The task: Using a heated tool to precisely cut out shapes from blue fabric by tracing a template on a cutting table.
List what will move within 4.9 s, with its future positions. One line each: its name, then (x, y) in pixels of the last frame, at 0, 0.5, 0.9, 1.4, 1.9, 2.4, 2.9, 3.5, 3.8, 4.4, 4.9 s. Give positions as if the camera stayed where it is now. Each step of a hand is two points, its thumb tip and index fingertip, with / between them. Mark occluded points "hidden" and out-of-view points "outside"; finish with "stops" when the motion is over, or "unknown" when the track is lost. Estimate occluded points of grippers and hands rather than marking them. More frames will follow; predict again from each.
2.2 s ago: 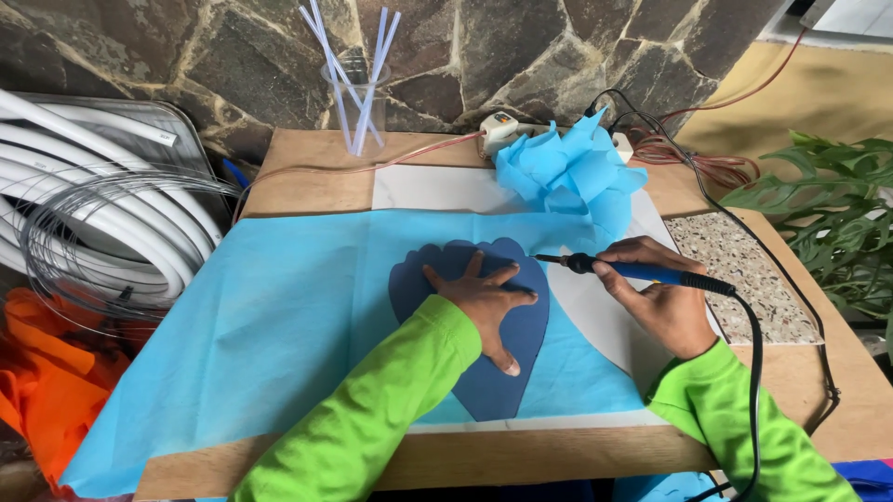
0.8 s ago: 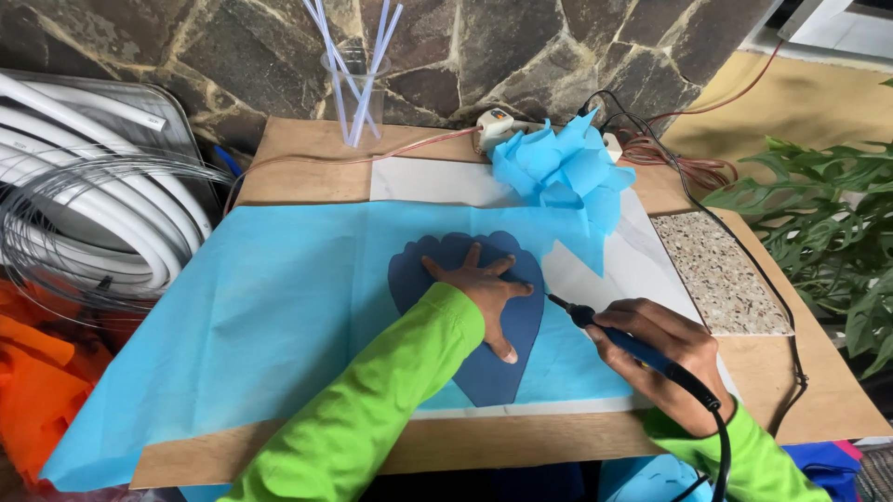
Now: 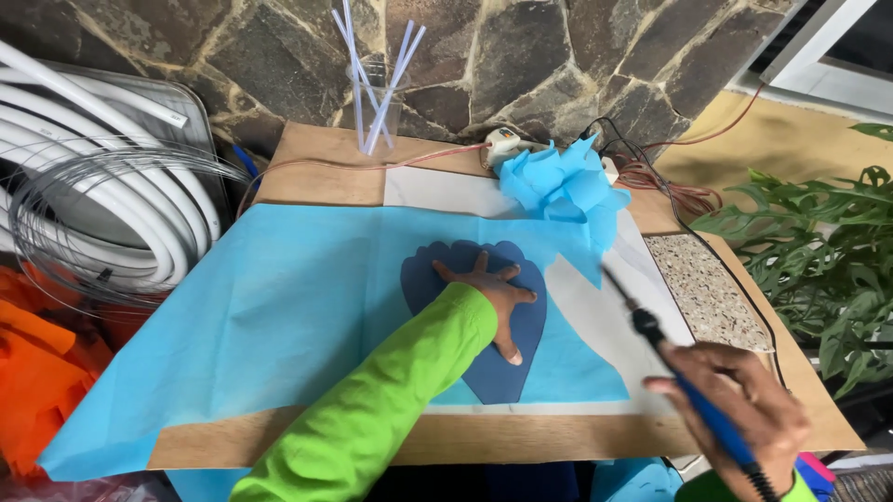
blue and black soldering iron: (684, 381) (600, 357) (636, 332) (580, 280) (568, 271) (625, 253) (640, 258) (627, 260) (628, 260) (637, 277) (637, 293)
left hand: (518, 368)/(535, 299) (522, 366)/(538, 298) (524, 363)/(541, 296) (524, 362)/(539, 298) (524, 359)/(539, 297) (523, 351)/(537, 300) (530, 348)/(543, 290) stops
right hand: (648, 391)/(666, 352) (595, 388)/(597, 379) (633, 366)/(629, 356) (575, 317)/(570, 291) (562, 305)/(562, 280) (622, 283)/(598, 245) (616, 259)/(621, 248) (599, 258)/(605, 249) (597, 260)/(604, 249) (611, 273)/(613, 270) (614, 283)/(615, 289)

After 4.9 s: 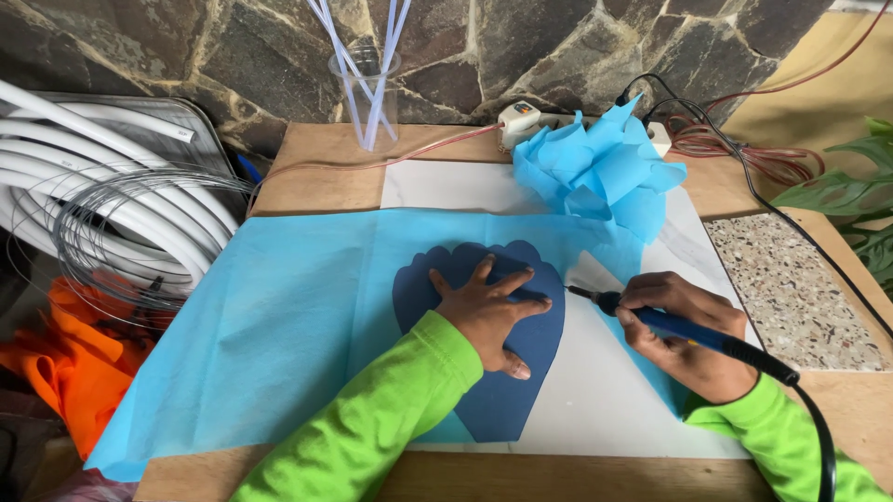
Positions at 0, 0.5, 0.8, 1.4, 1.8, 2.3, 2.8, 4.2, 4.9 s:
blue and black soldering iron: (659, 321) (678, 315) (612, 301) (583, 254) (592, 252) (651, 246) (636, 249) (641, 275) (620, 264)
right hand: (628, 307)/(629, 313) (657, 310)/(663, 291) (598, 317)/(583, 303) (561, 271)/(560, 249) (573, 265)/(567, 245) (614, 242)/(615, 228) (604, 240)/(606, 236) (599, 265)/(603, 267) (582, 254)/(588, 253)

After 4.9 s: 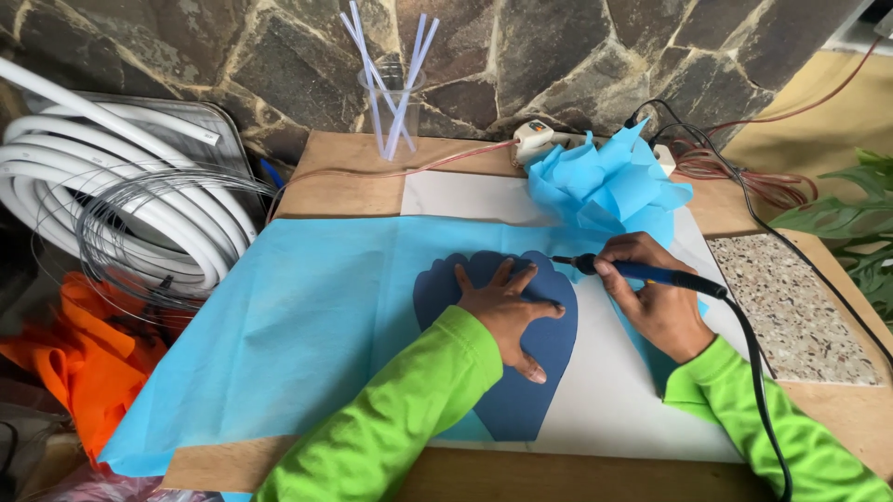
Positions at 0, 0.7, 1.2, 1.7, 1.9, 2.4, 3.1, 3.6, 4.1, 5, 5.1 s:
blue and black soldering iron: (633, 271) (608, 249) (601, 244) (600, 243) (605, 242) (618, 241) (634, 249) (648, 248) (608, 270) (625, 251) (632, 239)
left hand: (545, 385)/(561, 315) (543, 385)/(559, 315) (542, 383)/(559, 315) (542, 382)/(559, 316) (542, 382)/(559, 316) (544, 383)/(559, 315) (544, 382)/(560, 316) (538, 385)/(561, 311) (543, 384)/(561, 316) (542, 387)/(536, 285) (541, 386)/(536, 287)
right hand: (598, 261)/(603, 260) (576, 242)/(582, 243) (565, 237)/(572, 242) (566, 236)/(572, 240) (573, 233)/(578, 237) (586, 233)/(592, 238) (601, 244)/(608, 246) (622, 252)/(627, 245) (607, 296)/(588, 286) (624, 254)/(592, 239) (623, 253)/(593, 212)

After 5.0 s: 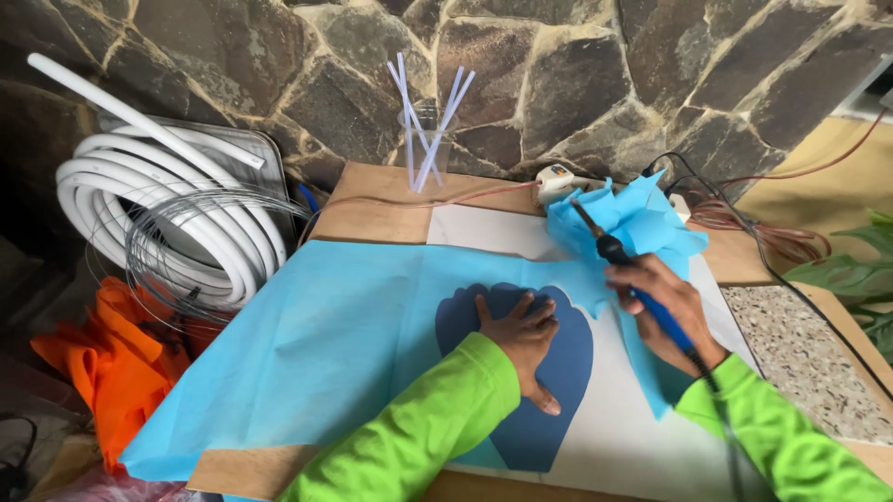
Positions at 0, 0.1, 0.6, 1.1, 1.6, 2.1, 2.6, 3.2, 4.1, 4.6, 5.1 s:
blue and black soldering iron: (640, 289) (647, 278) (618, 234) (605, 242) (602, 241) (611, 245) (616, 250) (607, 254) (618, 238) (571, 241) (573, 239)
right hand: (639, 292)/(609, 275) (640, 290)/(612, 251) (613, 223)/(598, 235) (596, 230)/(587, 252) (591, 234)/(585, 258) (597, 239)/(591, 257) (600, 245)/(601, 267) (590, 251)/(591, 277) (602, 230)/(594, 248) (556, 236)/(551, 259) (559, 234)/(556, 259)

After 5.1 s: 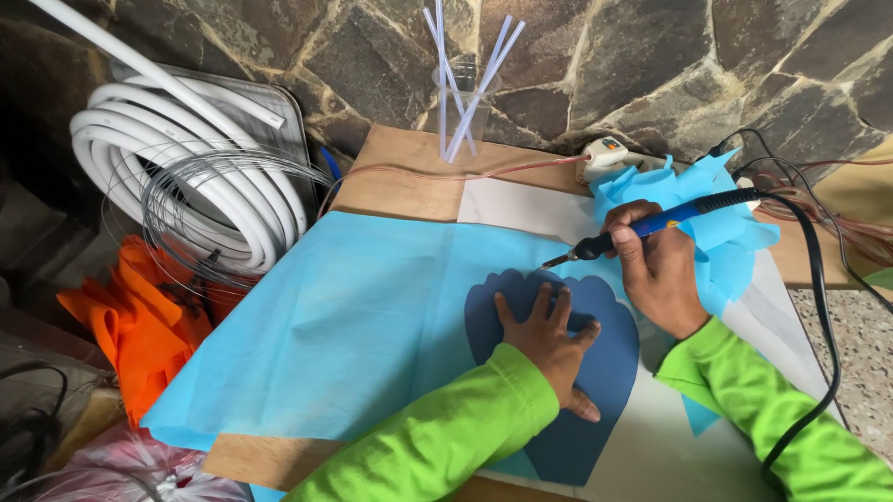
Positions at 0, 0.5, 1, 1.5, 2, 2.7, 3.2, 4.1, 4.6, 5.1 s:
blue and black soldering iron: (635, 231) (637, 232) (644, 236) (650, 241) (653, 245) (636, 249) (629, 250) (636, 257) (621, 255) (612, 255)
left hand: (599, 422)/(596, 324) (598, 422)/(596, 324) (598, 423)/(597, 325) (599, 424)/(596, 325) (600, 423)/(596, 326) (598, 423)/(596, 326) (600, 422)/(595, 326) (601, 416)/(572, 311) stops
right hand: (620, 225)/(609, 252) (621, 228)/(610, 247) (627, 235)/(623, 260) (632, 240)/(626, 251) (633, 244)/(627, 253) (614, 249)/(608, 252) (606, 250)/(600, 256) (610, 255)/(609, 253) (595, 256)/(594, 251) (587, 257)/(584, 252)

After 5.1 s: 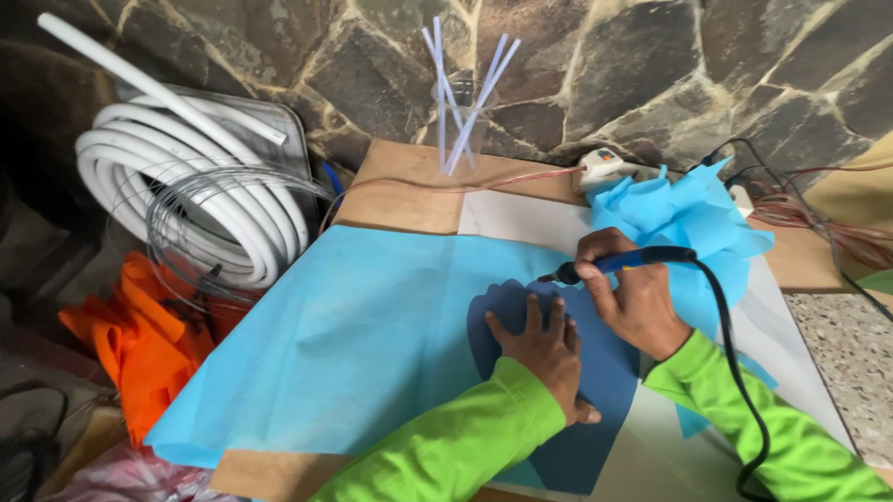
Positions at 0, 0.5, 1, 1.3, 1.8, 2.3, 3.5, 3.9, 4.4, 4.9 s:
blue and black soldering iron: (610, 264) (602, 266) (604, 266) (608, 257) (630, 253) (653, 293) (626, 256) (619, 267) (617, 267) (619, 274)
left hand: (600, 418)/(570, 318) (601, 416)/(569, 319) (599, 415)/(570, 319) (600, 415)/(569, 318) (601, 417)/(569, 319) (597, 429)/(568, 323) (602, 422)/(549, 317) stops
right hand: (586, 266)/(582, 260) (578, 266)/(577, 265) (579, 267)/(578, 266) (588, 259)/(584, 260) (610, 255)/(609, 258) (637, 285)/(611, 271) (619, 267)/(590, 245) (602, 267)/(587, 259) (601, 269)/(586, 261) (602, 277)/(585, 268)

